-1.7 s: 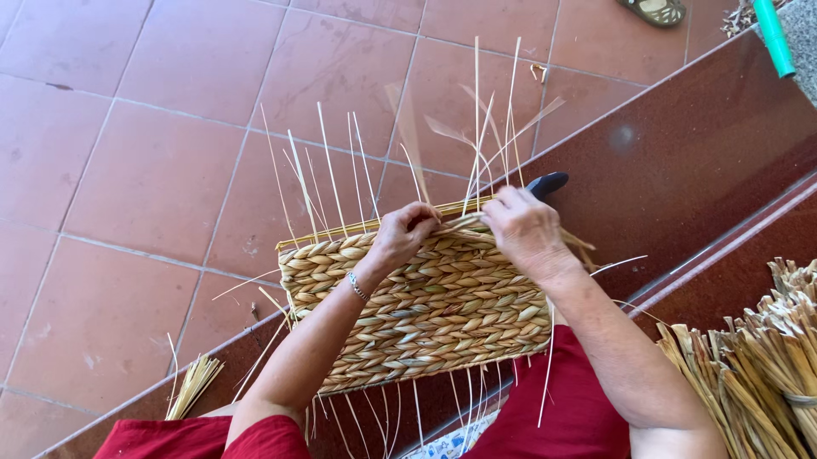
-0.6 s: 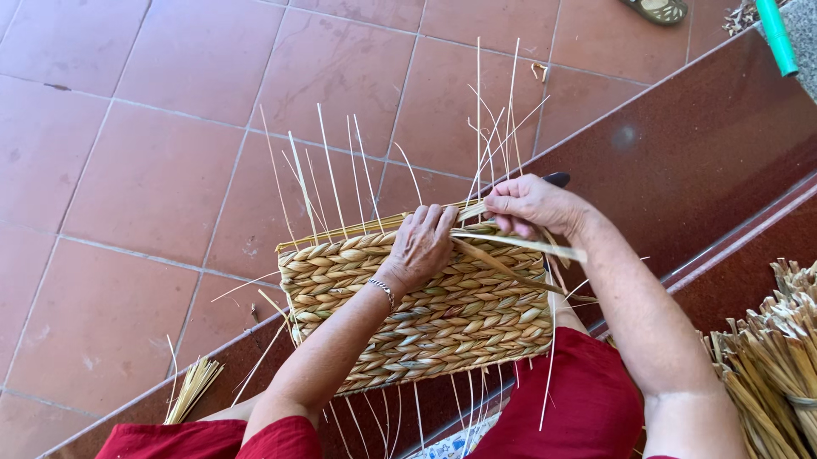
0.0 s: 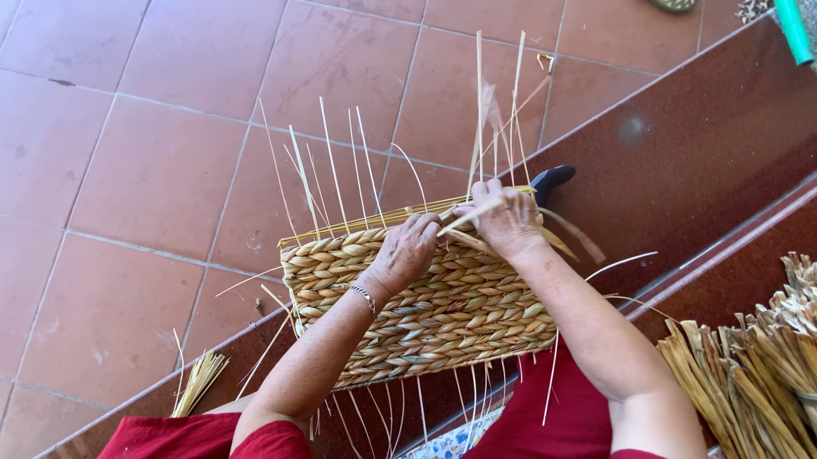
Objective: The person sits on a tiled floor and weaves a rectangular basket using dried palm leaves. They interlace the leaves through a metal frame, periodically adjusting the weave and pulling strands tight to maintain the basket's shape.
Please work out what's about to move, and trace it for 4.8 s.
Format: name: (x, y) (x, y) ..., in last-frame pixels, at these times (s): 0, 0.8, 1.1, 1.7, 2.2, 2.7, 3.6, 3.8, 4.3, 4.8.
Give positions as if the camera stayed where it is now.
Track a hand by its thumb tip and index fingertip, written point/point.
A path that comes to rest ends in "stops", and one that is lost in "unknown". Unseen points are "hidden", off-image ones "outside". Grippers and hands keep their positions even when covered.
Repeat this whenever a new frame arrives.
rectangular woven basket on metal frame: (419, 296) (415, 297) (417, 299) (416, 305) (417, 304) (413, 300) (410, 281) (411, 286) (422, 297) (419, 291)
dried palm leaf weaving strands: (498, 223) (493, 224) (525, 211) (515, 170) (511, 241) (503, 243) (498, 221) (495, 225) (525, 229) (519, 228)
single dried palm leaf strip: hidden hidden hidden hidden hidden hidden (611, 329) (624, 297) (572, 224) hidden
left hand: (438, 235)/(436, 227) (450, 200)/(452, 196) (457, 202)/(460, 199) (469, 242)/(459, 206) (457, 231)/(455, 225) (455, 211)/(451, 208) (448, 207)/(444, 205) (450, 213)/(446, 209) (454, 241)/(457, 235) (459, 211)/(447, 181)
right hand: (456, 213)/(481, 201) (482, 253)/(494, 239) (509, 214)/(516, 207) (474, 190)/(479, 188) (472, 217)/(490, 210) (511, 226)/(524, 221) (614, 338)/(621, 334) (654, 306)/(655, 303) (480, 221)/(486, 219) (479, 226)/(489, 214)

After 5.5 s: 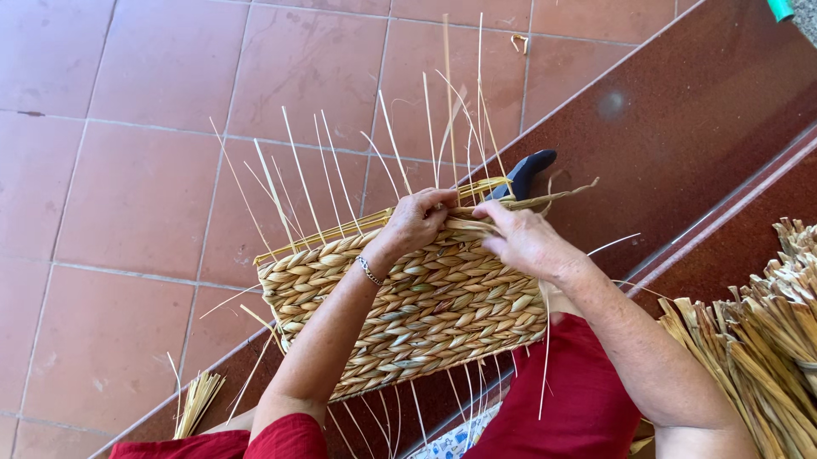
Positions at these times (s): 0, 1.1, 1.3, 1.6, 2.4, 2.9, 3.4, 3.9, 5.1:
rectangular woven basket on metal frame: (402, 301) (399, 302) (399, 304) (393, 297) (392, 301) (391, 303) (391, 304) (392, 302) (387, 307)
dried palm leaf weaving strands: (498, 214) (499, 223) (491, 226) (498, 207) (512, 210) (520, 200) (507, 218) (516, 205) (510, 218)
left hand: (447, 211)/(456, 194) (448, 220)/(442, 215) (443, 200)/(428, 188) (447, 202)/(441, 188) (472, 223)/(457, 214) (455, 230)/(455, 224) (457, 204)/(445, 176) (471, 218)/(473, 197) (467, 197)/(453, 176)
right hand: (483, 240)/(479, 216) (467, 207)/(489, 201) (477, 215)/(492, 214) (479, 237)/(493, 220) (489, 200)/(489, 194) (467, 204)/(487, 190) (502, 226)/(513, 208) (509, 196)/(509, 189) (504, 208)/(518, 204)

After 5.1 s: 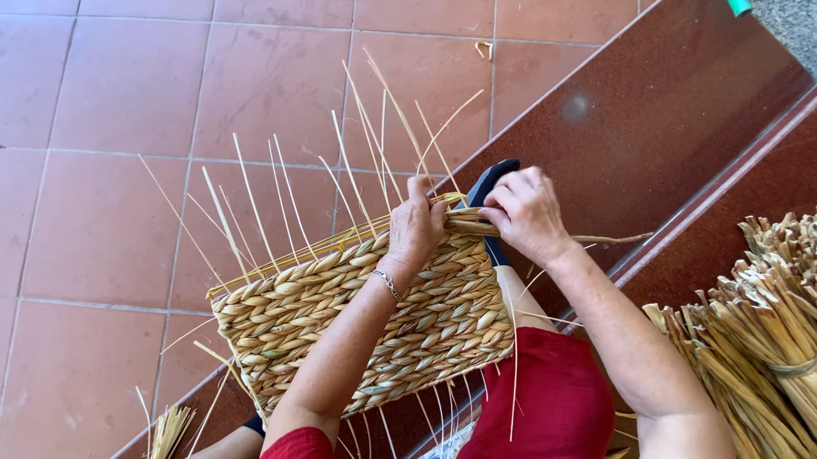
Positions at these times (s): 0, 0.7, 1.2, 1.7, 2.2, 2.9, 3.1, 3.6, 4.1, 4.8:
dried palm leaf weaving strands: (485, 223) (499, 191) (435, 189) (461, 173) (468, 191) (468, 178) (474, 181) (466, 187) (467, 191) (477, 195)
left hand: (442, 203)/(426, 183) (463, 214)/(457, 207) (437, 203)/(430, 197) (457, 200)/(444, 189) (453, 210)/(447, 207) (457, 214)/(455, 203) (453, 234)/(455, 205) (454, 231)/(451, 230) (429, 280)/(441, 257) (399, 330)/(408, 317)
right hand: (478, 214)/(492, 209) (514, 166)/(512, 166) (460, 167)/(470, 158) (490, 197)/(501, 198) (484, 188)/(507, 185) (474, 211)/(480, 208) (481, 195)/(482, 182) (464, 209)/(465, 205) (471, 202)/(467, 194) (488, 190)/(484, 180)

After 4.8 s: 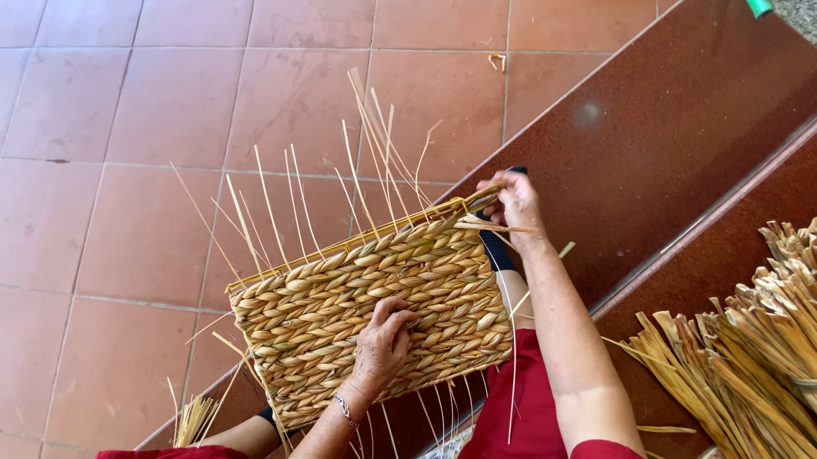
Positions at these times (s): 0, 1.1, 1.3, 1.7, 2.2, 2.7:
dried palm leaf weaving strands: (485, 198) (497, 178) (506, 153) (435, 211) (465, 198) (447, 204)
left hand: (404, 329)/(412, 316) (408, 323)/(413, 313) (422, 286)/(421, 266) (468, 201)/(470, 193) (473, 179)/(474, 191) (441, 193)/(457, 196)
right hand: (496, 193)/(492, 183) (562, 134)/(542, 143) (553, 97)/(527, 117) (473, 226)/(468, 212) (482, 220)/(481, 224) (465, 199)/(475, 194)

